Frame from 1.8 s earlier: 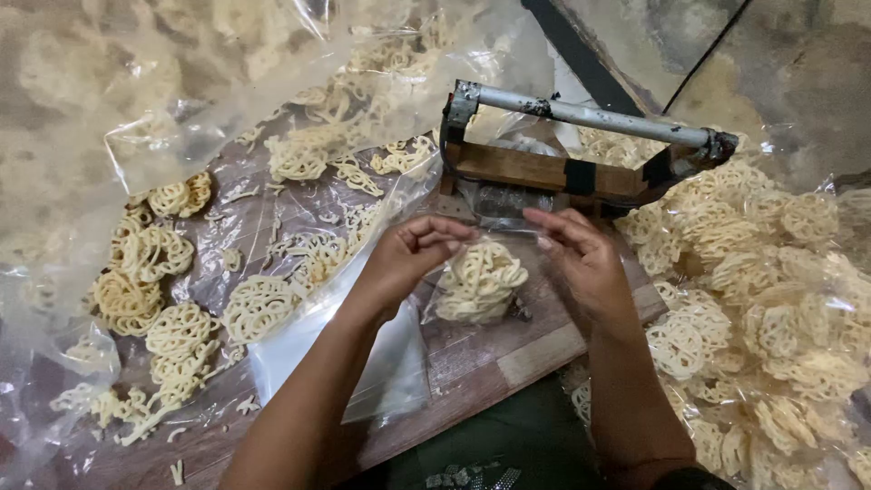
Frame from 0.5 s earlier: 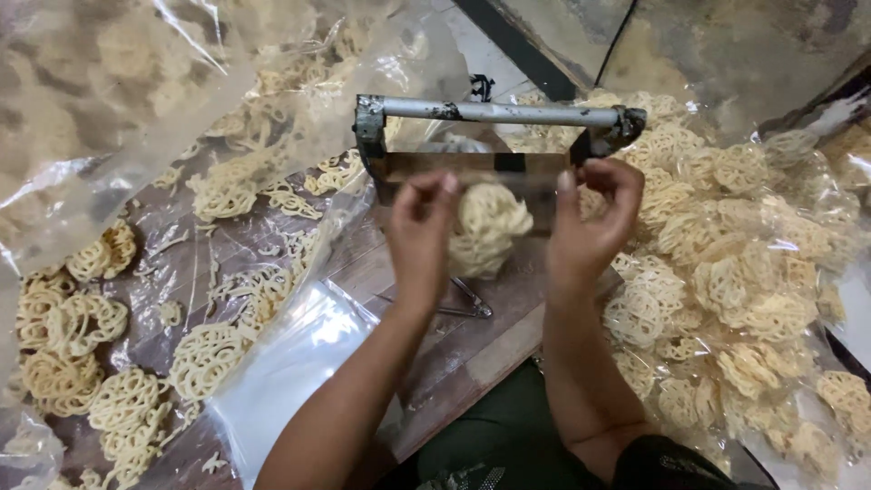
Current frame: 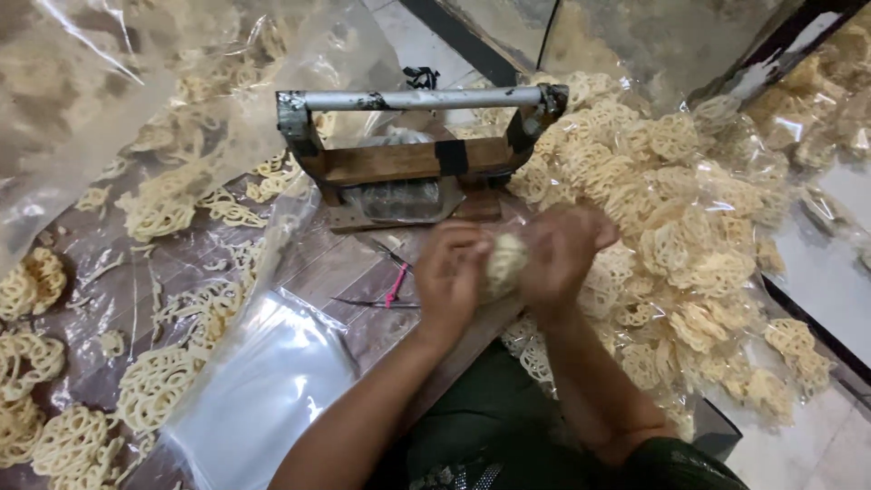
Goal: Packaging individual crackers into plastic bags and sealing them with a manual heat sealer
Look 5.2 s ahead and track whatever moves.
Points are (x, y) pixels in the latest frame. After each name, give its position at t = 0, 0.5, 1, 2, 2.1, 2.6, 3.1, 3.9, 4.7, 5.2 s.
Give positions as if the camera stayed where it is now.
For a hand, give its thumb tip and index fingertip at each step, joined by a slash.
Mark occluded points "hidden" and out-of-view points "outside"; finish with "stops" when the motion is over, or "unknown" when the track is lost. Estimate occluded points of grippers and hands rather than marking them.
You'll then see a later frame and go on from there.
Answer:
clear bag of crackers: (504, 265) (537, 273) (583, 250) hidden hidden hidden hidden hidden hidden hidden
metal tongs with pink band: (395, 286) (395, 286) (395, 286) (389, 298) (378, 292) stops
left hand: (485, 241)/(486, 244) (546, 287)/(527, 246) (572, 249)/(539, 207) (395, 312)/(396, 281) (329, 318)/(330, 285) (261, 355)/(243, 318) (276, 344)/(270, 341) (272, 360)/(267, 365) (172, 362)/(200, 378) (267, 352)/(253, 359)
right hand: (552, 215)/(530, 237) (548, 282)/(587, 227) (604, 239)/(625, 206) (461, 270)/(459, 262) (383, 305)/(373, 295) (303, 313)/(295, 313) (279, 329)/(274, 323) (305, 300)/(296, 300) (306, 297)/(309, 295) (290, 373)/(311, 354)

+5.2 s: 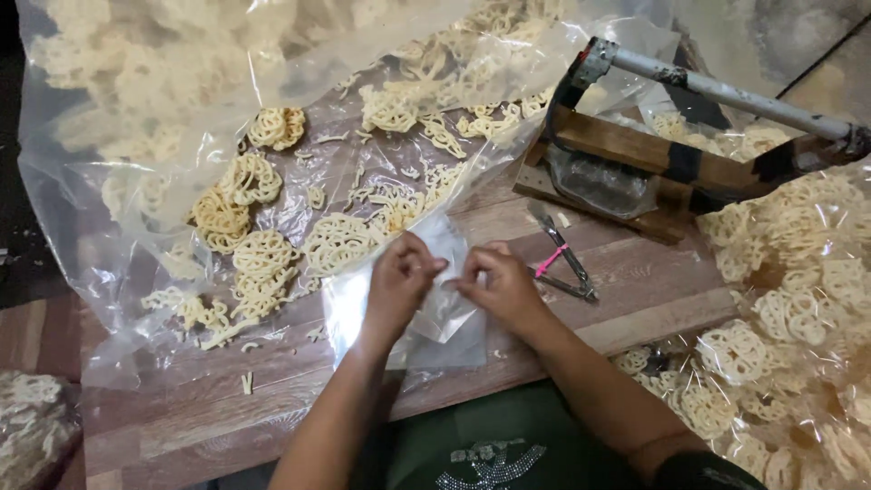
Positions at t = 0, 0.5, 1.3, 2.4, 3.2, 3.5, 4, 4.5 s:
metal tongs with pink band: (555, 259) (544, 263) hidden (410, 200) (410, 208) (414, 224) (421, 203) (409, 222)
small clear plastic bag: (438, 293) (390, 298) (269, 285) (263, 215) (301, 209) (337, 219) (351, 211) (342, 208)
pale round lattice cracker: (339, 242) (339, 242) (342, 214) (341, 185) (350, 196) (354, 209) (364, 200) hidden
left hand: (447, 259)/(431, 260) (375, 263)/(386, 245) (252, 247)/(249, 246) (295, 180)/(295, 168) (322, 192)/(314, 161) (320, 200)/(307, 171) (337, 205)/(332, 176) (360, 206)/(356, 179)
right hand: (449, 286)/(471, 280) (531, 289)/(560, 230) (377, 211)/(387, 206) (431, 218)/(416, 191) (434, 229)/(421, 205) (422, 245)/(415, 212) (441, 222)/(430, 199) (429, 236)/(416, 217)

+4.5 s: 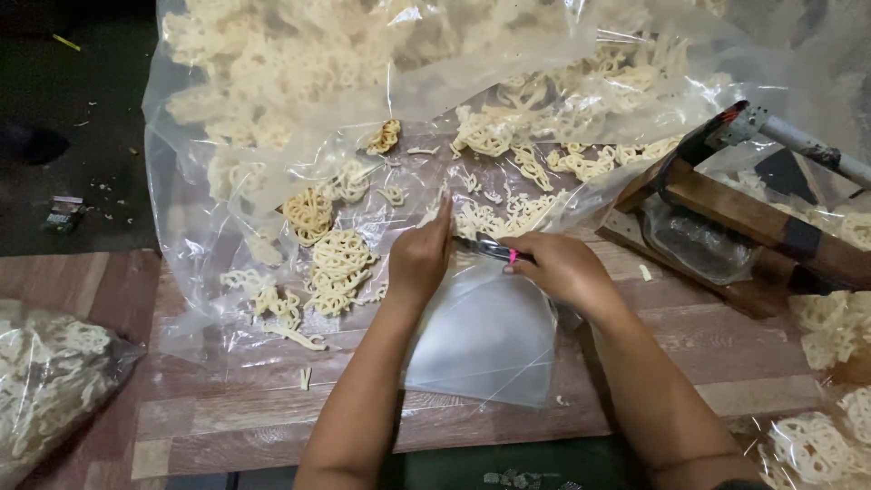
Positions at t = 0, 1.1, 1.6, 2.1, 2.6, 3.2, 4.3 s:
metal tongs with pink band: (498, 250) (407, 129) (480, 173) (522, 226) (491, 221) (437, 183) (563, 235)
small clear plastic bag: (433, 225) (373, 217) (384, 219) (414, 199) (397, 199) (366, 218) (450, 222)
pale round lattice cracker: hidden (362, 211) (373, 218) (385, 187) hidden hidden hidden
round lattice cracker: (381, 137) hidden (413, 165) (450, 204) (416, 208) (367, 214) hidden
golden lattice cracker: (392, 132) (392, 132) (392, 132) hidden hidden (394, 177) (460, 220)
left hand: (450, 226)/(454, 198) (356, 199)/(365, 179) (366, 197)/(375, 176) (419, 191)/(409, 156) (429, 200)/(426, 164) (342, 185)/(343, 166) (449, 199)/(450, 172)
right hand: (515, 267)/(501, 245) (423, 138)/(420, 132) (502, 196)/(487, 169) (529, 250)/(524, 211) (508, 246)/(491, 211) (458, 190)/(454, 186) (572, 271)/(564, 215)

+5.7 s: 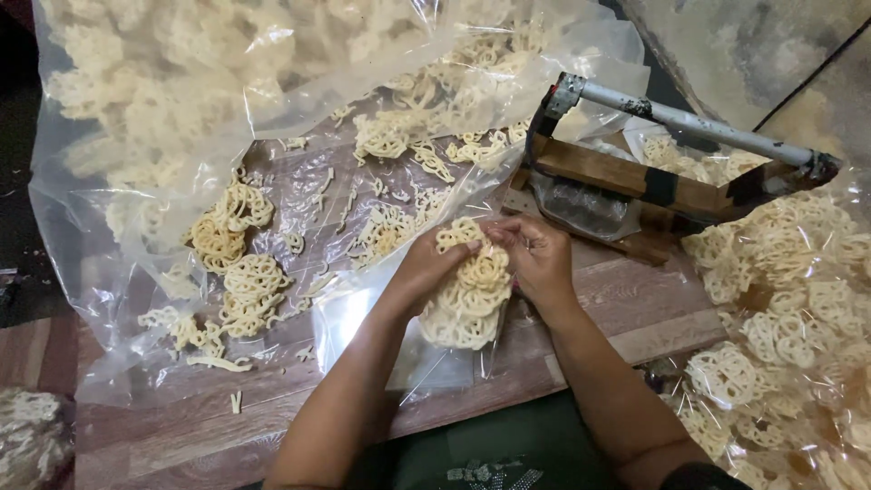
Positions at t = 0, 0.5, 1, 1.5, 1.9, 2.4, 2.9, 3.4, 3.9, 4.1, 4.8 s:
small clear plastic bag: (467, 289) (491, 268) (529, 253) (562, 252) (585, 219) (602, 203) (602, 207) (595, 257) (637, 291) (691, 325) (716, 327)
pale round lattice cracker: (457, 321) hidden hidden hidden hidden (582, 250) (582, 251) (613, 289) (641, 325) (651, 338) (681, 321)
round lattice cracker: (472, 289) hidden hidden hidden hidden (596, 219) (594, 222) hidden hidden hidden (718, 330)
golden lattice cracker: (479, 261) (498, 255) (534, 248) (569, 248) (590, 216) (611, 177) (611, 180) (600, 251) (638, 287) (717, 314) (749, 330)
left hand: (482, 248)/(474, 236) (489, 231)/(501, 220) (532, 207)/(539, 199) (557, 212)/(567, 199) (574, 186)/(580, 176) (608, 118)/(603, 118) (608, 119)/(600, 120) (590, 207)/(590, 208) (651, 248)/(651, 251) (664, 272)/(651, 215) (418, 224)/(423, 218)
right hand: (484, 231)/(487, 232) (527, 230)/(529, 223) (593, 216)/(583, 202) (643, 222)/(639, 194) (667, 207)/(662, 209) (717, 154)/(709, 157) (717, 156)/(709, 158) (753, 231)/(725, 240) (674, 278)/(701, 278) (785, 287)/(779, 292) (435, 299)/(440, 265)

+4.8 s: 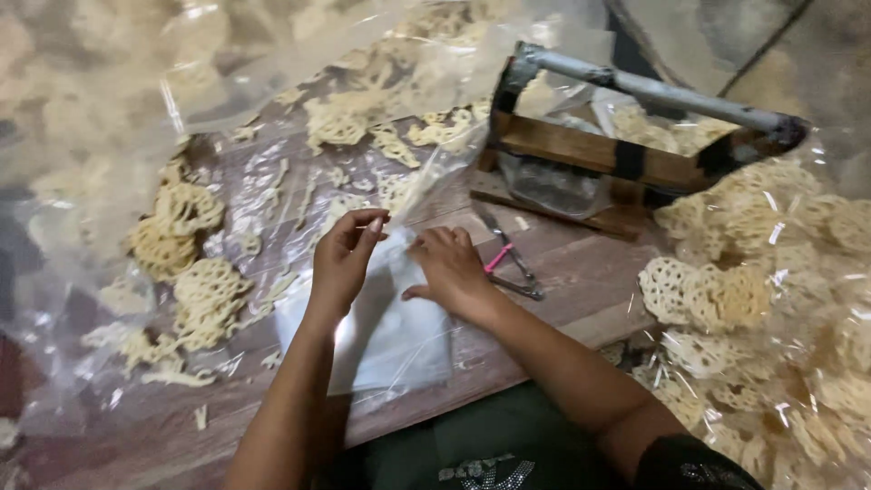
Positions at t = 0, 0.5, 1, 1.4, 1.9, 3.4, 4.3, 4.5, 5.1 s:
metal tongs with pink band: (504, 257) (504, 257) (504, 257) (494, 254) (482, 251) (292, 193) (327, 228) (337, 246) (296, 199)
small clear plastic bag: hidden (387, 279) (370, 305) (400, 286) (253, 276) (230, 290) (237, 276) (276, 298) (215, 295)
pale round lattice cracker: (336, 121) (336, 121) (336, 121) (336, 121) (336, 121) (259, 283) hidden hidden hidden
round lattice cracker: (189, 210) (189, 210) (189, 210) (189, 210) (189, 210) (189, 210) (242, 234) (257, 251) (208, 298)
left hand: (380, 219)/(386, 212) (349, 264)/(349, 260) (363, 260)/(349, 268) (391, 294)/(403, 263) (222, 236)/(223, 221) (186, 280)/(183, 252) (215, 257)/(206, 230) (241, 255)/(222, 222) (174, 293)/(179, 268)
right hand: (407, 294)/(410, 258) (421, 226)/(422, 231) (364, 282)/(382, 251) (422, 256)/(418, 232) (491, 282)/(497, 216) (321, 221)/(309, 185) (368, 251)/(346, 216) (367, 263)/(350, 228) (340, 233)/(318, 175)

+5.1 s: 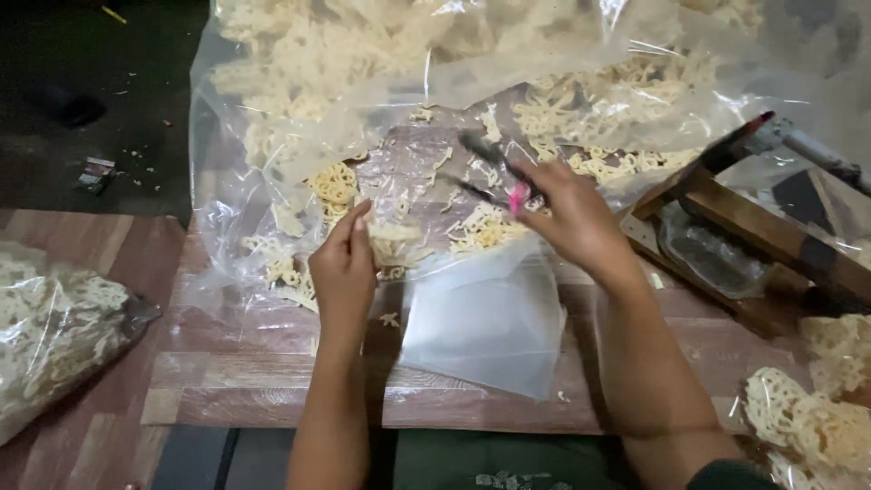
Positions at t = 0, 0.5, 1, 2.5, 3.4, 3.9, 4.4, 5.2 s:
metal tongs with pink band: (501, 184) (380, 173) (559, 242) (668, 329) stops
small clear plastic bag: (389, 242) (370, 246) (448, 241) (593, 298) (654, 312) (690, 299) (716, 304) (776, 256)
pale round lattice cracker: hidden hidden hidden (580, 324) (649, 336) hidden hidden (749, 287)
round lattice cracker: (392, 242) (370, 245) hidden hidden hidden hidden hidden hidden
golden lattice cracker: (333, 184) (340, 184) (482, 222) (628, 278) (680, 298) (714, 298) (740, 304) (827, 236)
left hand: (361, 228)/(370, 208) (341, 238)/(353, 216) (439, 201)/(445, 176) (635, 276)/(643, 233) (680, 318)/(671, 245) (686, 268)/(704, 251) (712, 256)/(739, 247) (791, 170)/(783, 171)
right hand: (515, 227)/(516, 169) (406, 182)/(395, 171) (576, 266)/(561, 228) (629, 267)/(633, 256) (769, 268)/(743, 252) (762, 286)/(765, 285) (806, 295)/(801, 270) outside

